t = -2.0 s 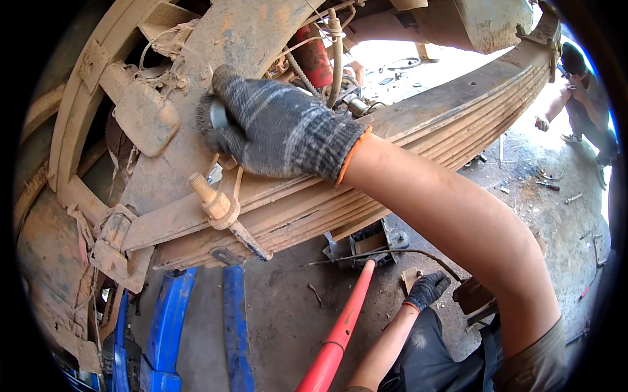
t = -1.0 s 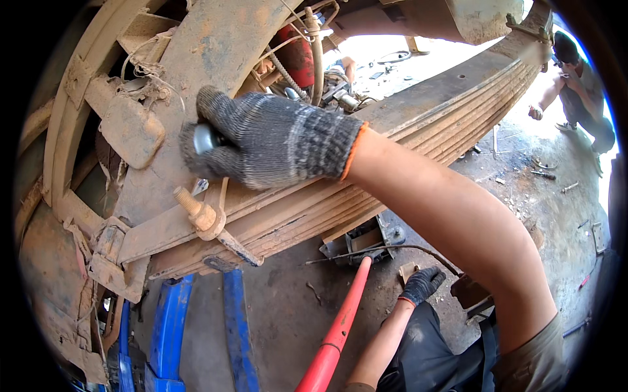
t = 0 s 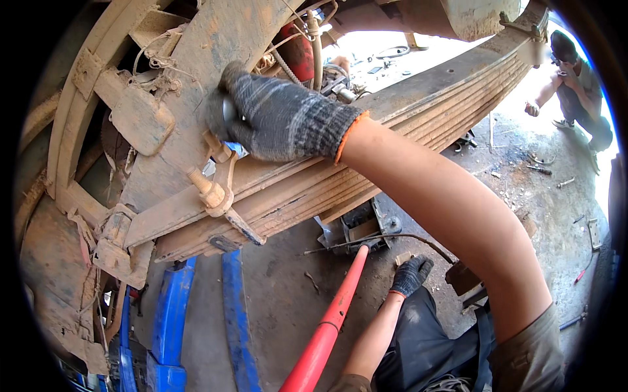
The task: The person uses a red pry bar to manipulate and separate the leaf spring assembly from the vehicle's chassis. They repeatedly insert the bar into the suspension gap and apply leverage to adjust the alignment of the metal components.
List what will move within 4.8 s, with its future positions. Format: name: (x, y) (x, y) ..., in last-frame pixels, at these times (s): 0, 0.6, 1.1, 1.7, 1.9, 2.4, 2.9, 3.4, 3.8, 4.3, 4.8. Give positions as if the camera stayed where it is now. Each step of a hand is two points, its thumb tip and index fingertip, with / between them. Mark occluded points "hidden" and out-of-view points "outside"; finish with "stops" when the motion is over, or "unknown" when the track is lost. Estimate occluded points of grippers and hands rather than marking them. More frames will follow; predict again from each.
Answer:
wire cup brush: (222, 110) (211, 125) (211, 134) (211, 150) (207, 121) (208, 131) (210, 147) (209, 147) (203, 148) (193, 139) (183, 101)
left hand: (428, 263)/(425, 263) (346, 312)/(351, 314) (204, 330)/(202, 319) (182, 191)/(179, 185) (183, 186)/(180, 180) (185, 187)/(182, 181) (185, 188)/(181, 184) (184, 184)/(181, 181) (185, 186)/(180, 185) (184, 185)/(182, 181) (142, 175)/(146, 143)
right hand: (223, 127)/(229, 95) (231, 144)/(224, 122) (235, 149)/(220, 117) (233, 161)/(221, 130) (223, 146)/(222, 115) (223, 150)/(217, 115) (226, 156)/(220, 127) (228, 161)/(219, 132) (217, 169)/(211, 133) (223, 155)/(198, 132) (174, 123)/(185, 83)

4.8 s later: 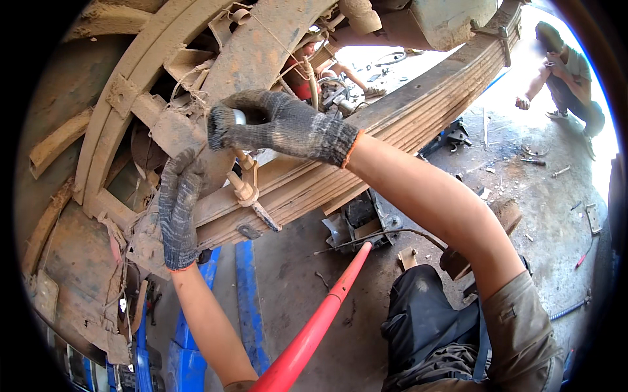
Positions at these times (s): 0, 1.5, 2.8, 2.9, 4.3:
wire cup brush: (227, 124) (223, 170) (157, 233) (157, 233) (217, 157)
left hand: (192, 176)/(190, 153) (194, 193)/(208, 147) (124, 223)/(156, 193) (123, 222)/(151, 194) (208, 150)/(221, 146)
right hand: (225, 140)/(223, 110) (253, 171)/(243, 152) (465, 172)/(391, 108) (459, 167)/(396, 115) (333, 149)/(335, 127)

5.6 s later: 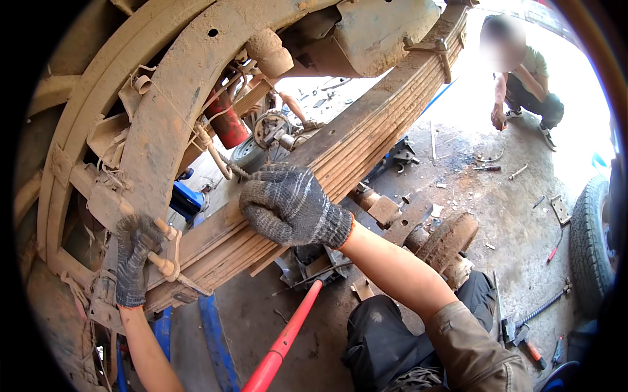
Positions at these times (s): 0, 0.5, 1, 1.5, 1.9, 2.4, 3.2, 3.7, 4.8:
wire cup brush: (137, 231) (133, 228) (136, 230) (135, 228) (134, 228) (130, 226) (137, 237) (126, 229) (125, 229)
left hand: (142, 239)/(139, 220) (137, 234)/(132, 217) (141, 234)/(140, 217) (143, 233)/(139, 215) (141, 234)/(138, 214) (138, 224)/(137, 214) (144, 239)/(137, 219) (140, 233)/(134, 216) (137, 235)/(129, 217)
right hand: (254, 214)/(251, 206) (437, 270)/(432, 282) (453, 224)/(448, 225) (443, 222)/(438, 221) (442, 222)/(439, 223) (445, 222)/(439, 222) (447, 221)/(440, 223) (447, 221)/(439, 224) (429, 225)/(435, 224)

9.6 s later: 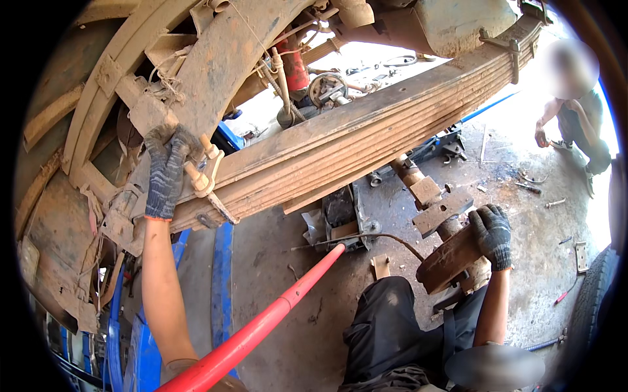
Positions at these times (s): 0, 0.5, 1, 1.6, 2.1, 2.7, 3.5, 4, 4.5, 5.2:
left hand: (180, 141)/(173, 128) (181, 144)/(181, 135) (181, 141)/(182, 132) (178, 141)/(186, 133) (179, 142)/(177, 135) (183, 143)/(180, 133) (183, 132)/(177, 125) (183, 145)/(182, 131) stops

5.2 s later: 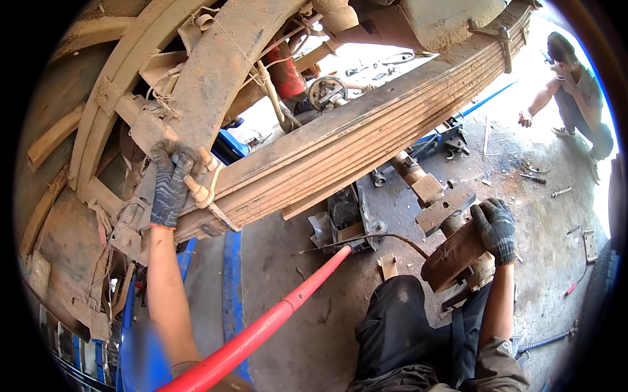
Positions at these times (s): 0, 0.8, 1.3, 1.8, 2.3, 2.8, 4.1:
wire cup brush: (174, 156) (174, 156) (187, 156) (175, 153) (180, 154) (175, 151) (181, 151)
left hand: (185, 158)/(180, 148) (184, 158)/(180, 146) (190, 154)/(188, 140) (187, 152)/(183, 141) (185, 147)/(189, 141) (166, 144)/(170, 143) (162, 147)/(171, 149)

